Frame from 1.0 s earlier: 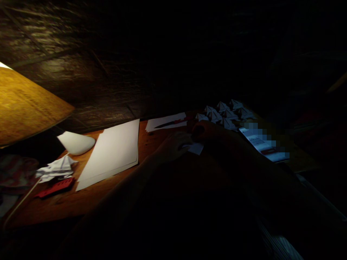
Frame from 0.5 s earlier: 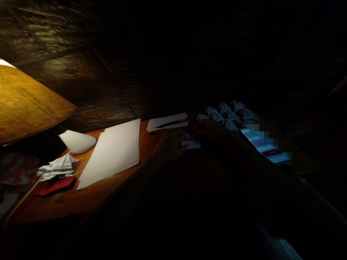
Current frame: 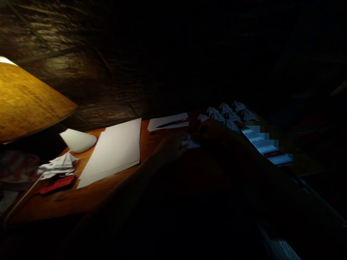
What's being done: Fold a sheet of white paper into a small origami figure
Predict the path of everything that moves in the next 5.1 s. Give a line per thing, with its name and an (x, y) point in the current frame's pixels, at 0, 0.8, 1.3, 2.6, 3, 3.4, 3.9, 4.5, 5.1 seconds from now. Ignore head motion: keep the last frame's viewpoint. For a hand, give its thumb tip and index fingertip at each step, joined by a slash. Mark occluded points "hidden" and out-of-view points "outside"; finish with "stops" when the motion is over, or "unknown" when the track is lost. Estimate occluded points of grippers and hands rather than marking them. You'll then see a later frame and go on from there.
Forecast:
right hand: (197, 136)/(199, 134) (197, 138)/(196, 135) (201, 140)/(198, 140) (197, 142)/(195, 139) (197, 143)/(194, 139) (198, 142)/(195, 140) (199, 142)/(196, 141) (199, 141)/(198, 141) (203, 141)/(200, 140)

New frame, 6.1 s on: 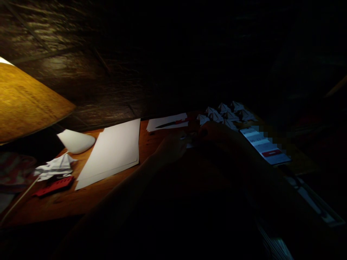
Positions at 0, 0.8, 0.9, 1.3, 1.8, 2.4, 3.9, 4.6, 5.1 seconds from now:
small folded white paper: (189, 144) (187, 145) (188, 145) (189, 144) (190, 146) (188, 147) (189, 137) (192, 137) (186, 146)
right hand: (198, 143)/(197, 140) (200, 141)/(198, 139) (200, 141)/(198, 139) (201, 142)/(199, 140) (199, 142)/(200, 142) (198, 143)/(199, 143) (189, 145)/(198, 142) (196, 147)/(201, 144) (195, 135)/(196, 136)

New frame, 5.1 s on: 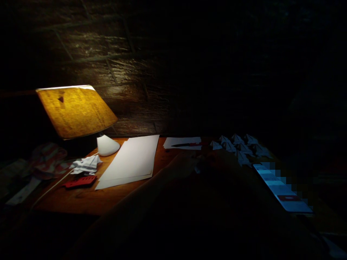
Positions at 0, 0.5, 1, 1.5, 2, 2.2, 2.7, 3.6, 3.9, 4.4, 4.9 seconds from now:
small folded white paper: (198, 168) (199, 169) (197, 169) (199, 170) (194, 167) (197, 170) (199, 172) (201, 173) (199, 171) (203, 172) (204, 172)
left hand: (196, 164)/(198, 166) (194, 165)/(200, 165) (195, 166)/(201, 167) (195, 166)/(202, 164) (198, 170)/(200, 165) (197, 168)/(200, 165) (196, 171)/(202, 167) (199, 177)/(199, 173) (199, 175)/(200, 168) (199, 180)/(204, 175) (197, 182)/(206, 176)
right hand: (208, 160)/(209, 161) (205, 164)/(203, 163) (206, 168)/(203, 162) (205, 164)/(203, 163) (204, 171)/(202, 163) (206, 167)/(203, 164) (206, 161)/(201, 160) (208, 161)/(205, 160) (206, 162)/(204, 159) (208, 160)/(206, 160) (208, 160)/(206, 160)

